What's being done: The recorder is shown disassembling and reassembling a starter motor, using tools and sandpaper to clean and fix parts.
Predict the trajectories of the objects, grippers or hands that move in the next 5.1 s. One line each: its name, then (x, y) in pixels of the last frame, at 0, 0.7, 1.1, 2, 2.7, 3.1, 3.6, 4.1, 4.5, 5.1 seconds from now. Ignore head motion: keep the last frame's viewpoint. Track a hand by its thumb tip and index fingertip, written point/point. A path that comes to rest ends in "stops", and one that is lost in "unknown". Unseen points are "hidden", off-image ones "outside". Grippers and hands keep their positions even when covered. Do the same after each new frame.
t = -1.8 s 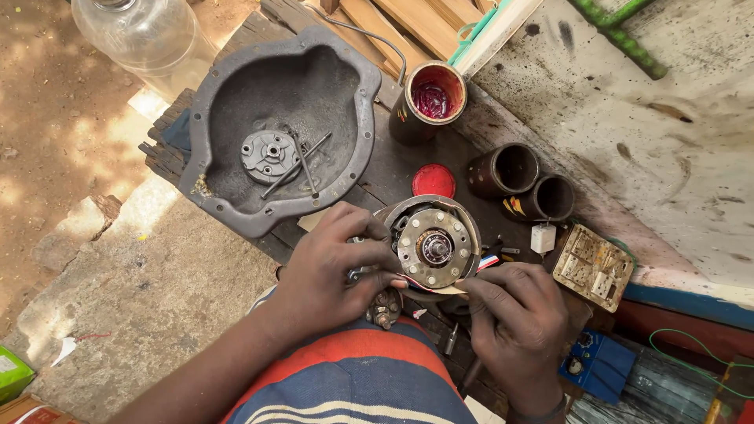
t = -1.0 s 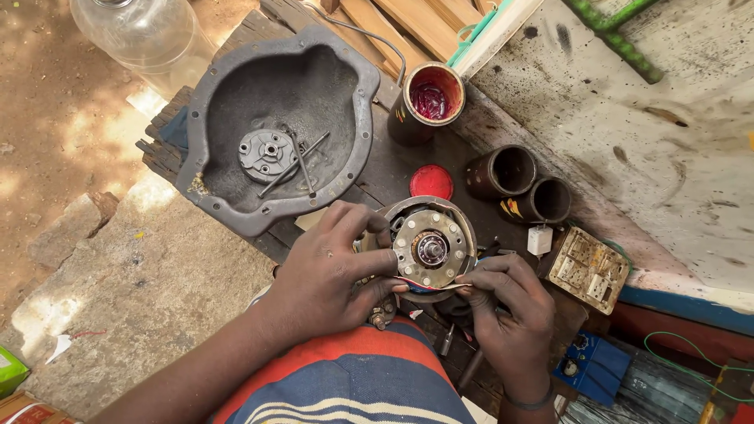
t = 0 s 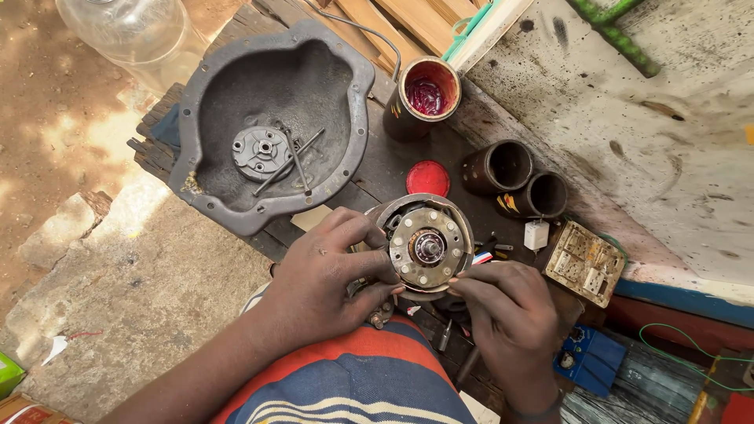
starter motor body: (424, 247) (425, 245) (425, 248) (426, 248) (431, 259) (430, 251) (431, 242) (415, 257) (415, 257) (404, 265)
left hand: (392, 297)/(394, 275) (407, 275)/(391, 206) (411, 275)/(412, 209) (411, 265)/(421, 210) (423, 300)/(415, 212) (421, 315)/(375, 221) (351, 215)/(352, 168) (388, 228)/(379, 181) (392, 236)/(381, 186) (238, 173)/(264, 144)
right hand: (459, 289)/(461, 281) (444, 296)/(459, 280) (448, 269)/(462, 229) (448, 270)/(460, 229) (445, 290)/(479, 231) (504, 192)/(435, 177) (494, 255)/(459, 224) (464, 286)/(466, 253) (465, 285)/(468, 256) (396, 310)/(386, 308)

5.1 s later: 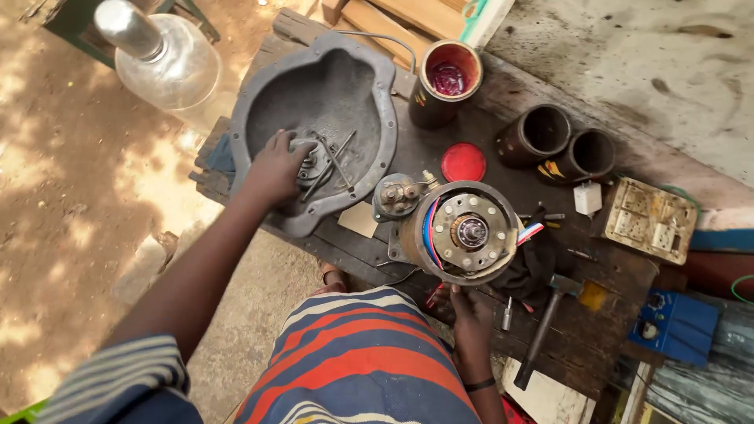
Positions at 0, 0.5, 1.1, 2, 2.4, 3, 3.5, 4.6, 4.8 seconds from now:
starter motor body: (459, 233) (459, 233) (459, 233) (459, 233) (459, 233) (452, 205) (457, 205) (454, 209) (454, 211)
round grey motor end cover: (309, 163) (310, 152) (284, 167) (454, 75) (478, 77) (481, 192) (484, 189) (473, 200) (475, 201)
left hand: (291, 172)/(311, 141) (307, 187)/(302, 136) (304, 202)/(267, 143) (469, 128)/(404, 66) (481, 147)/(434, 68) (488, 258)/(450, 158) (492, 254)/(457, 171) (479, 263)/(464, 182) (485, 266)/(466, 180)
right hand: (458, 287)/(447, 286) (484, 314)/(467, 314) (515, 298)/(493, 296) (556, 186)/(523, 191) (556, 178)/(528, 186) (536, 202)/(516, 178) (542, 209)/(513, 177) (518, 214)/(515, 195) (524, 213)/(515, 196)

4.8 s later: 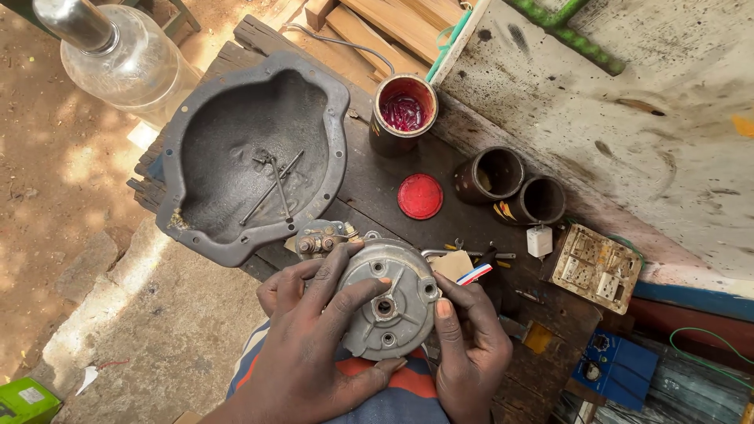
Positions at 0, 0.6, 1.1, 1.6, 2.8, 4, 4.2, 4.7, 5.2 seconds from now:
starter motor body: (383, 285) (385, 287) (386, 287) (386, 288) (388, 291) (389, 289) (391, 288) (388, 285) (371, 342)
round grey motor end cover: (386, 302) (388, 302) (389, 299) (390, 302) (394, 306) (393, 304) (395, 301) (393, 295) (373, 355)
left hand: (395, 367)/(378, 280) (398, 382)/(377, 281) (397, 383)/(376, 280) (397, 393)/(371, 270) (404, 380)/(371, 263) (403, 378)/(366, 246) (405, 375)/(365, 247) (405, 366)/(367, 249) (330, 355)/(383, 274)
right hand: (444, 301)/(439, 279) (446, 301)/(440, 279) (444, 298)/(440, 275) (447, 302)/(443, 280) (450, 301)/(447, 279) (451, 298)/(447, 276) (450, 295)/(448, 277) (449, 267)/(440, 255) (455, 409)/(433, 307)

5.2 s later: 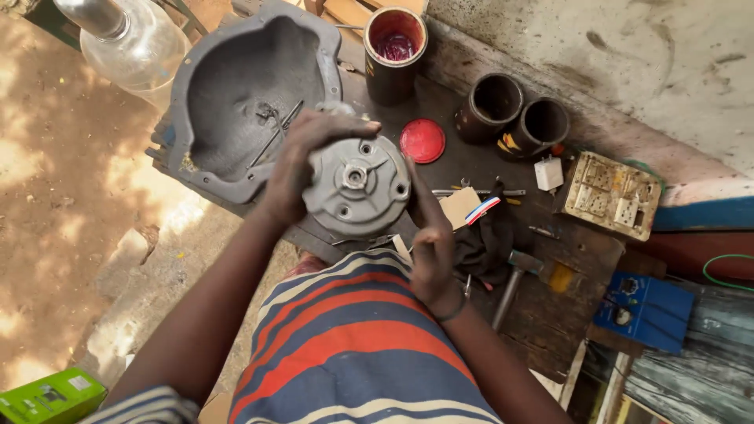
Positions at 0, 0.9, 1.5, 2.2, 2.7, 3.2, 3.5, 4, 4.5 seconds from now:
starter motor body: (357, 188) (351, 172) (345, 171) (345, 177) (341, 180) (344, 177) (350, 174) (360, 171) (358, 168)
round grey motor end cover: (356, 183) (359, 151) (361, 141) (354, 145) (349, 148) (351, 148) (353, 144) (361, 148) (355, 147)
hammer: (515, 283) (524, 266) (498, 236) (391, 110) (358, 120) (408, 156) (436, 158) (427, 136) (464, 137)
left hand: (309, 153)/(366, 116) (321, 135)/(338, 106) (328, 126)/(339, 89) (314, 131)/(335, 100) (315, 137)/(333, 97) (324, 133)/(334, 94) (330, 134)/(338, 95) (344, 143)/(346, 96) (341, 142)/(336, 80)
right hand: (436, 229)/(418, 161) (511, 259)/(529, 257) unknown

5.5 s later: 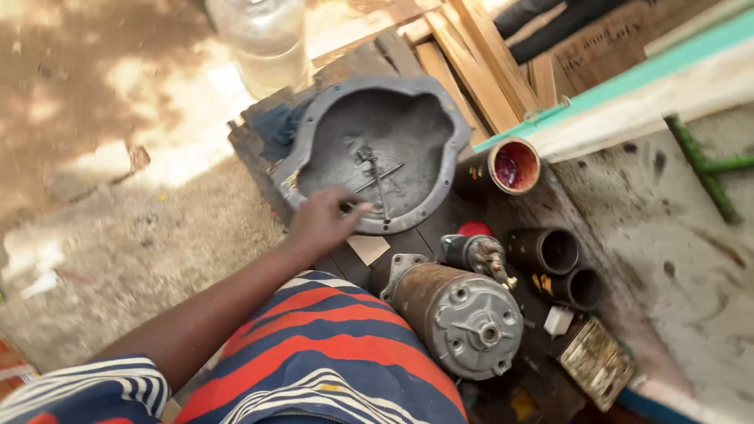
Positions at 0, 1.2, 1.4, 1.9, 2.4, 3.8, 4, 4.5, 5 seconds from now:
hammer: hidden (476, 389) (488, 388) (513, 387) stops
long through bolt: (379, 192) (357, 184) (349, 173) (380, 218) (410, 283) (584, 373) (570, 385) (528, 392) outside
left hand: (370, 211)/(364, 206) (360, 138)/(356, 127) (346, 117)/(340, 107) (345, 151)/(329, 133) (418, 249)/(400, 201) (521, 357)/(530, 342) (483, 362)/(495, 348) (458, 374)/(471, 355) (478, 359)/(503, 314)

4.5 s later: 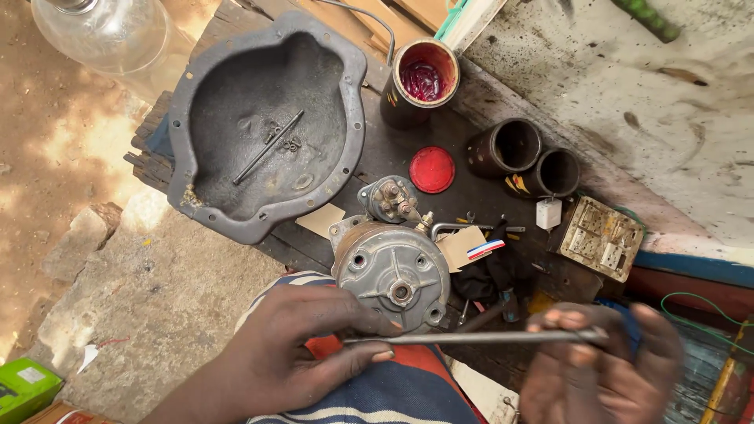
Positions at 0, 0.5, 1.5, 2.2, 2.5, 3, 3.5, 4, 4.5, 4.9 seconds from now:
starter motor body: (386, 273) (392, 270) (397, 267) (388, 273) (396, 272) (395, 282) (401, 280) stops
round grey motor end cover: (396, 284) (393, 281) (393, 280) (402, 287) (406, 289) (403, 300) (409, 295) stops
long through bolt: (475, 338) (559, 355) (472, 325) (434, 311) (425, 303) (435, 311) (443, 317) stops
left hand: (381, 358)/(391, 331) (408, 328)/(416, 272) (411, 335)/(422, 276) (422, 333)/(430, 301) (416, 347)/(442, 278) (419, 342)/(443, 272) (424, 356)/(437, 250) (428, 358)/(439, 258) (429, 352)/(435, 263) (430, 352)/(435, 260)
right hand: (589, 349)/(627, 317) (695, 414)/(652, 384) (562, 385)/(536, 348) (439, 330)/(444, 320) (437, 315)/(437, 312) (433, 322)/(441, 299) (434, 326)/(433, 308) (435, 325)/(443, 309) (431, 321)/(445, 296) (434, 314)/(441, 301)

